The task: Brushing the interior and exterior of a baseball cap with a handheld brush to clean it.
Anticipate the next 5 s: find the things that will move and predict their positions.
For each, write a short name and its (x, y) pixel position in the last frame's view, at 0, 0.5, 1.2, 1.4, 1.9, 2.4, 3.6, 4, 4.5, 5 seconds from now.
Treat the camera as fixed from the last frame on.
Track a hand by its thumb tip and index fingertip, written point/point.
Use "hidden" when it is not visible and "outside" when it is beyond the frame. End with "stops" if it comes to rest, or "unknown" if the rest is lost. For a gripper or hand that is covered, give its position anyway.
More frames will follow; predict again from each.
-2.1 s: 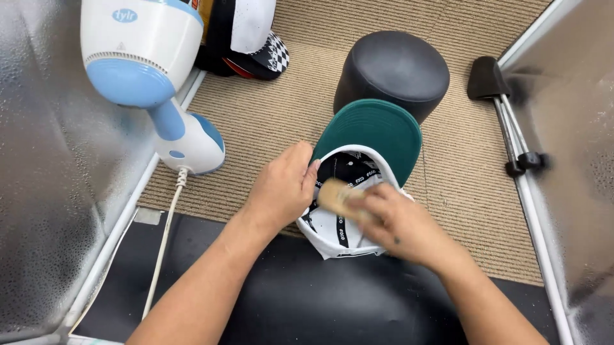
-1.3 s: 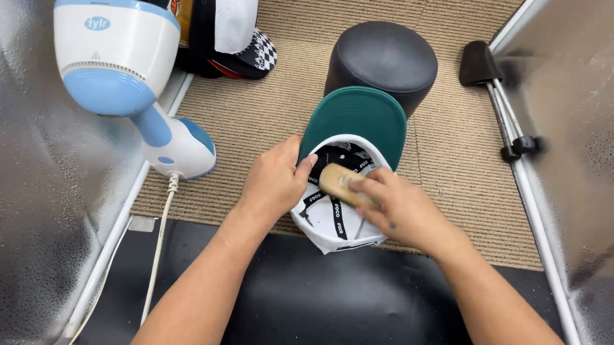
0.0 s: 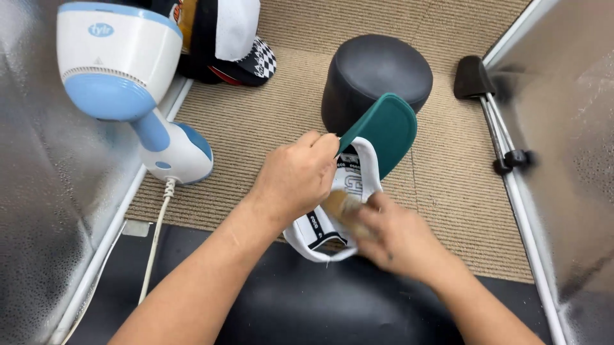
white baseball cap with green brim: (355, 177) (368, 163) (358, 177) (351, 178) (355, 179) (356, 177) (354, 181) (357, 180) (362, 184) (366, 182)
wooden hand brush: (347, 212) (354, 189) (322, 226) (376, 189) (355, 211) (325, 233) (325, 245) (353, 194) (345, 216) (337, 240)
left hand: (322, 157)/(325, 163) (337, 150)/(338, 156) (343, 154)/(332, 158) (347, 156)/(333, 156) (345, 159)/(334, 157) (342, 157)/(331, 158) (344, 149)/(329, 152) (344, 154)/(334, 156) (346, 153)/(342, 159) (350, 152)/(347, 156)
right hand: (356, 245)/(353, 223) (353, 218)/(349, 196) (330, 248)/(330, 231) (377, 217)/(379, 186) (370, 236)/(366, 221) (335, 254)/(325, 237) (336, 266)/(318, 248) (354, 223)/(358, 208) (354, 238)/(348, 219) (347, 253)/(341, 243)

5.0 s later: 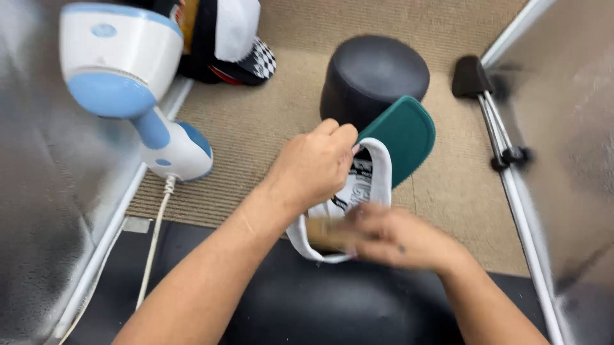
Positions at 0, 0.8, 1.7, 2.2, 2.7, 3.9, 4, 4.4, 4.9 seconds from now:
wooden hand brush: (335, 235) (361, 263) (353, 209) (362, 251) (356, 201) (340, 199) (338, 237) (352, 192) (345, 224)
left hand: (347, 148)/(344, 152) (359, 155)/(350, 156) (357, 159)/(347, 160) (356, 152)/(348, 155) (354, 156)/(348, 157) (332, 153)/(318, 157) (331, 150)/(317, 156) (335, 148)/(320, 157) (343, 154)/(336, 163)
right hand: (345, 247)/(339, 238) (378, 293)/(360, 269) (357, 232)/(357, 218) (377, 280)/(362, 254) (358, 226)/(359, 209) (349, 220)/(341, 205) (350, 257)/(336, 240) (362, 216)/(354, 198) (361, 240)/(353, 226)

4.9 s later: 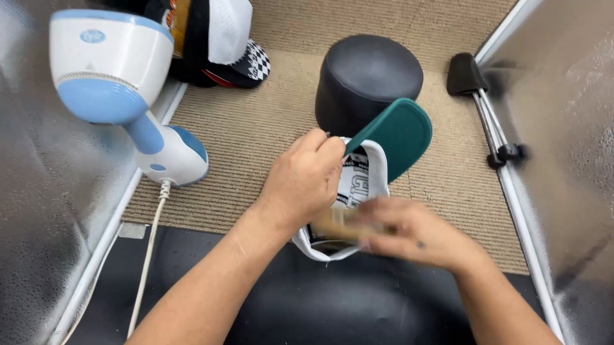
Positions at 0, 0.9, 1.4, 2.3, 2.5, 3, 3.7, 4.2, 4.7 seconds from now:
white baseball cap with green brim: (360, 177) (362, 183) (361, 181) (345, 172) (338, 169) (318, 149) (308, 181) (303, 204) (302, 211)
wooden hand brush: (342, 225) (365, 219) (343, 250) (346, 166) (327, 229) (358, 186) (374, 155) (334, 171) (346, 193)
left hand: (337, 155)/(330, 165) (345, 152)/(331, 158) (339, 150)/(322, 158) (310, 149)/(296, 164) (298, 148)/(284, 166) (264, 149)/(270, 165) (260, 203)/(249, 188) (278, 262)/(248, 227) (276, 276)/(238, 241)
right hand: (358, 241)/(350, 227) (384, 242)/(369, 218) (355, 275)/(350, 257) (356, 195)/(348, 161) (341, 245)/(333, 238) (376, 210)/(362, 183) (381, 177)/(380, 151) (341, 203)/(338, 173) (347, 222)/(340, 194)

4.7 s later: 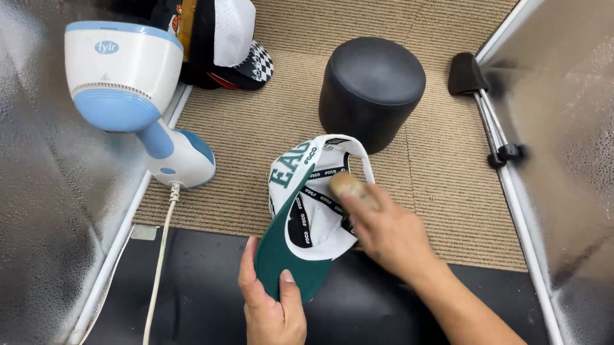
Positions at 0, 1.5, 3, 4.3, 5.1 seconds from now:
white baseball cap with green brim: (309, 213) (317, 215) (323, 203) (335, 206) (339, 197)
wooden hand brush: (351, 195) (354, 176) (367, 178) (361, 194) (340, 201)
left hand: (285, 276)/(248, 242) (287, 275)/(245, 241) (279, 258)/(261, 229) (282, 222)/(281, 215) (316, 254)/(314, 244)
right hand: (352, 222)/(345, 196) (352, 193)/(354, 166) (369, 199)/(371, 170) (370, 205)/(364, 180) (344, 222)/(334, 198)

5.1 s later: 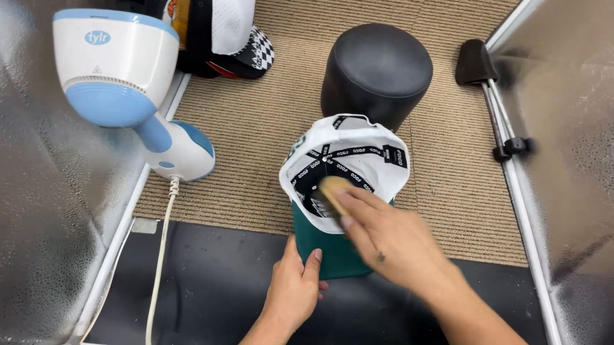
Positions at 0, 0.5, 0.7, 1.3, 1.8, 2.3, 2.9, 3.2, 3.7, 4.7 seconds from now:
white baseball cap with green brim: (341, 192) (342, 191) (339, 197) (341, 204) (338, 201) (339, 205) (323, 221) (316, 216) (318, 200) (312, 202)
wooden hand brush: (342, 197) (347, 197) (354, 210) (344, 179) (328, 217) (338, 185) (345, 185) (338, 189) (354, 179) (339, 194)
left hand: (316, 250)/(314, 239) (315, 251)/(316, 241) (312, 252)/(312, 250) (313, 260)/(313, 260) (306, 259)/(307, 258) (306, 256)/(304, 262) (272, 238)/(281, 209) (302, 280)/(236, 240) (277, 252)/(250, 217) (272, 254)/(241, 220)
right hand: (345, 220)/(336, 194) (343, 220)/(329, 192) (361, 232)/(341, 210) (354, 201)/(331, 173) (336, 237)/(326, 219) (342, 212)/(336, 183) (347, 209)/(345, 180) (339, 203)/(340, 179) (350, 198)/(356, 171) (345, 223)/(344, 192)

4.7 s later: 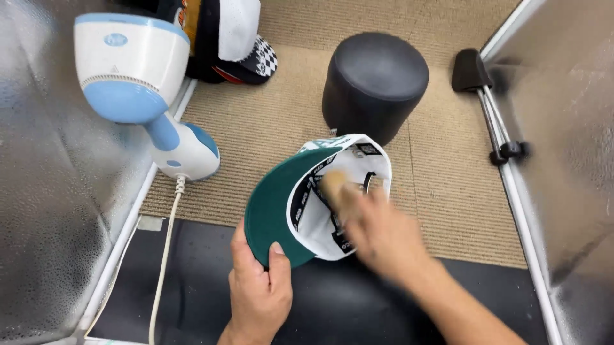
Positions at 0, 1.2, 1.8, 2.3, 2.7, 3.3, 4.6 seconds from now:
white baseball cap with green brim: (315, 199) (324, 196) (351, 181) (356, 177) (355, 165) (355, 183) (362, 182)
wooden hand brush: (341, 194) (379, 199) (327, 227) (323, 238) (323, 223) (345, 197) (344, 202)
left hand: (275, 250)/(245, 217) (276, 208)/(262, 194) (321, 142)/(322, 127) (336, 128)/(342, 109) (329, 128)/(334, 108) (341, 139)/(353, 123) (353, 147)/(371, 112)
right hand: (346, 222)/(346, 192) (379, 223)/(380, 193) (342, 241)/(328, 224) (333, 258)/(318, 240) (337, 242)/(322, 222) (355, 216)/(343, 187) (345, 220)/(339, 195)

